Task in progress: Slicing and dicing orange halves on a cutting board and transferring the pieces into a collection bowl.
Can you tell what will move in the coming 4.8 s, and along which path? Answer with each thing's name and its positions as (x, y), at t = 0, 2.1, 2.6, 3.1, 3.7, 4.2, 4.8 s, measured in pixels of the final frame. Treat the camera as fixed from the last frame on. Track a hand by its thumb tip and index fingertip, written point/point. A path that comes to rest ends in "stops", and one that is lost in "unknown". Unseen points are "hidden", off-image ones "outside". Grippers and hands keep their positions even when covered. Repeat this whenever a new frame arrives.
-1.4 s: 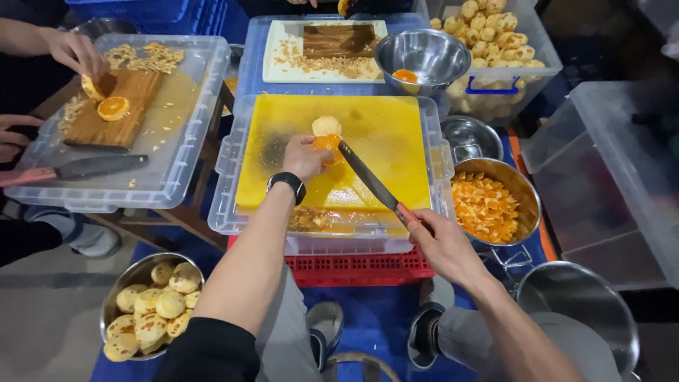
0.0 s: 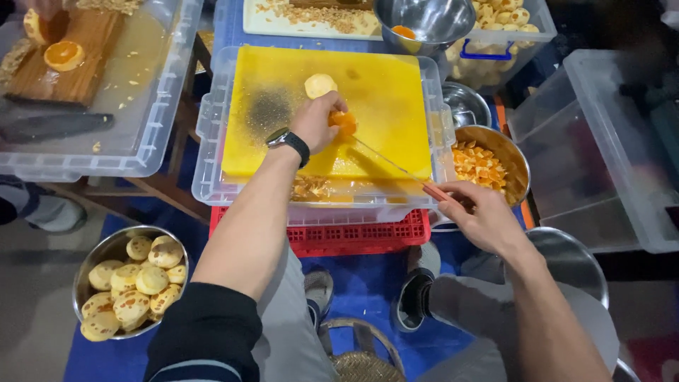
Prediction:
knife with salmon-pink handle: (408, 175) hidden hidden hidden (425, 165) stops
peeled orange half: (342, 123) hidden hidden hidden (303, 113) (321, 82) (355, 100)

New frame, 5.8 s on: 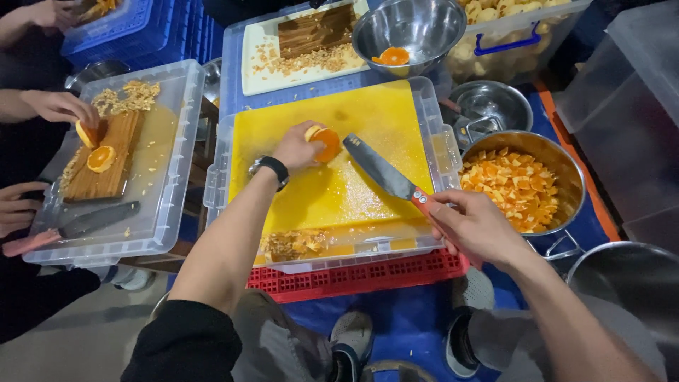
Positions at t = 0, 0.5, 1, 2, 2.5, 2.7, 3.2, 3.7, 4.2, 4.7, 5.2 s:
knife with salmon-pink handle: (408, 191) (409, 192) (412, 193) (410, 171) (365, 162) (331, 170) (350, 166) (346, 169) stops
peeled orange half: (314, 134) (311, 125) (335, 145) (390, 49) stops
peeled orange half: (327, 145) (329, 147) (339, 153) (389, 56) stops
yellow cutting board: (329, 158) (329, 158) (329, 158) (329, 158) (329, 158) (329, 158) (315, 151) stops
left hand: (321, 147)/(326, 129) (323, 138)/(314, 120) (338, 166)/(337, 138) (368, 41)/(364, 25) (251, 164)/(248, 160) (222, 193)/(221, 187) (216, 191)/(215, 192) (218, 188)/(219, 192) (220, 182)/(212, 187) (216, 178)/(209, 184) (219, 176)/(212, 185)
right hand: (435, 205)/(428, 202) (434, 205)/(428, 205) (435, 208)/(432, 208) (432, 200)/(432, 187) (400, 196)/(398, 182) (378, 187)/(372, 178) (420, 153)/(424, 152) (407, 158)/(417, 168) (403, 154)/(414, 160) (409, 144)/(419, 155) (409, 150)/(419, 158)

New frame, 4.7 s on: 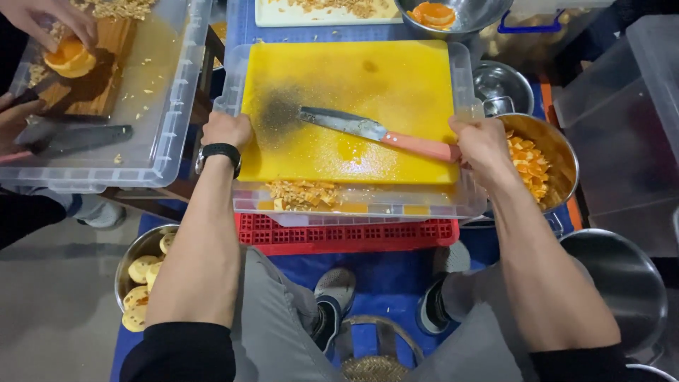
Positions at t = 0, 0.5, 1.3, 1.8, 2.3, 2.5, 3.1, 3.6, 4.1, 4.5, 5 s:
knife with salmon-pink handle: (379, 133) (379, 133) (383, 132) (387, 131) (392, 129) (397, 128) (417, 127) (437, 65) (445, 26) (436, 5) outside
yellow cutting board: (349, 110) (349, 113) (351, 115) (360, 113) (359, 107) (363, 107) (375, 108) (378, 49) (385, 24) (363, 21) (325, 7)
clear plastic bin lid: (347, 127) (347, 127) (347, 127) (347, 127) (347, 127) (347, 127) (347, 127) (347, 127) (347, 127) (347, 127) (337, 140)
left hand: (241, 118)/(228, 125) (244, 117)/(231, 126) (247, 115)/(240, 132) (249, 119)/(243, 136) (241, 118)/(237, 129) (237, 118)/(239, 124) (246, 119)/(251, 117) (219, 94)/(252, 73) (223, 96)/(247, 60) (213, 90)/(228, 46) (191, 86)/(205, 52)
right hand: (455, 118)/(458, 131) (456, 123)/(459, 133) (459, 136)/(459, 134) (468, 129)/(470, 126) (478, 128)/(479, 124) (486, 127)/(486, 122) (512, 129)/(513, 122) (550, 73)/(541, 68) outside/(568, 3) (533, 125)/(503, 136) (363, 192)/(361, 201)

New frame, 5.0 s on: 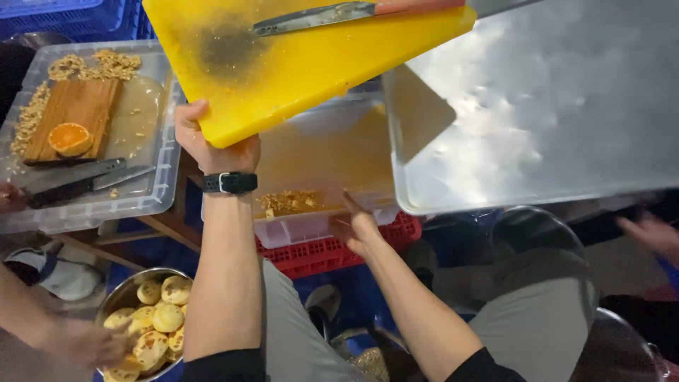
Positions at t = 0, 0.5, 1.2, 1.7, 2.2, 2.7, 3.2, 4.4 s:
knife with salmon-pink handle: (363, 11) (356, 8) (372, 1) (363, 5) (293, 16) (316, 10) (369, 3) outside
yellow cutting board: (302, 37) (299, 39) (307, 31) (295, 37) (278, 40) (270, 40) (310, 37) (283, 24)
clear plastic bin lid: (316, 154) (340, 165) (370, 188) (385, 197) (409, 188) (473, 179) (573, 194) outside
left hand: (197, 102)/(203, 77) (195, 101)/(200, 79) (199, 100)/(207, 76) (193, 98)/(196, 75) (189, 101)/(201, 80) (188, 98)/(195, 74) (210, 101)/(223, 67) (201, 94)/(225, 66)
right hand: (346, 195)/(345, 206) (362, 202)/(366, 202) (389, 194)/(391, 182) (356, 171)/(338, 165) (363, 163)/(334, 155) (500, 265)/(502, 235) (601, 257)/(592, 243) (640, 256)/(669, 234)

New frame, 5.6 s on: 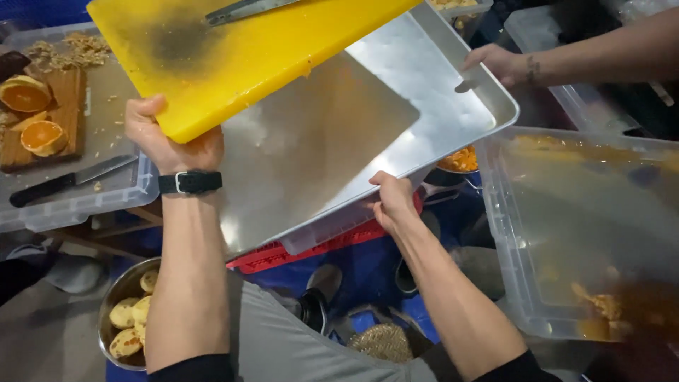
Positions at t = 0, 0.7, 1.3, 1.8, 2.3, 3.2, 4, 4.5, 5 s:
knife with salmon-pink handle: (265, 5) (333, 19) (281, 4) (274, 11) (298, 10) (359, 127) (355, 136) (352, 140) (342, 134)
yellow cutting board: (246, 37) (273, 53) (241, 35) (240, 43) (250, 46) (325, 125) (321, 124) (318, 131) (308, 121)
large metal baking tray: (329, 133) (334, 147) (332, 153) (337, 152) (329, 138) (321, 129) (321, 129) (315, 135) (306, 123)
left hand: (159, 84)/(163, 65) (171, 117)/(181, 84) (151, 106)/(162, 82) (153, 107)/(160, 89) (154, 110)/(162, 90) (228, 173)/(235, 151) (238, 175)/(233, 159) (284, 243)/(273, 258) (243, 224)/(239, 228)
right hand: (371, 174)/(388, 171) (368, 184)/(376, 190) (374, 207)/(364, 205) (376, 213)/(368, 211) (371, 186)/(361, 194) (444, 114)/(423, 126) (427, 111)/(426, 113) (453, 129)/(456, 123) (446, 138)/(451, 131)

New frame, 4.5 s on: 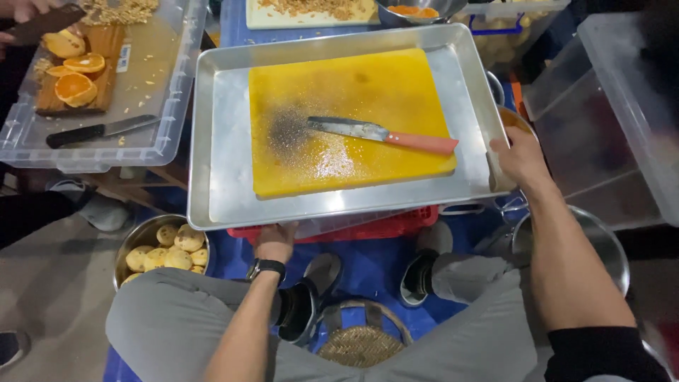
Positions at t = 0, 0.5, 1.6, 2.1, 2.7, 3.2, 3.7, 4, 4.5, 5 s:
knife with salmon-pink handle: (383, 135) (374, 127) (383, 124) (383, 124) (383, 124) (382, 117) (386, 129) (385, 130) (384, 122) (375, 118)
peeled orange half: (421, 12) (421, 12) (421, 12) outside outside outside outside outside hidden hidden
peeled orange half: hidden hidden hidden (439, 3) outside outside outside outside hidden hidden
yellow cutting board: (349, 122) (341, 110) (350, 112) (350, 112) (350, 112) (347, 102) (344, 105) (343, 106) (341, 98) (338, 93)
large metal baking tray: (345, 127) (338, 114) (344, 101) stops
steel mixing bowl with orange halves: (420, 6) (420, 6) (420, 6) outside outside stops
left hand: (297, 226)/(284, 237) (261, 200)/(257, 204) (309, 224)/(309, 228) (269, 97)/(266, 98) (269, 117)/(263, 109) (262, 144)/(248, 140) (252, 138)/(240, 138) (279, 172)/(249, 139) (276, 174)/(241, 135) (258, 170)/(247, 149)
right hand: (492, 142)/(498, 136) (482, 151)/(490, 143) (503, 60)/(502, 70) outside (450, 25)/(453, 22) (426, 143)/(431, 127) (428, 149)/(433, 131) (429, 145)/(433, 128) (429, 139)/(431, 119) (428, 169)/(434, 158)

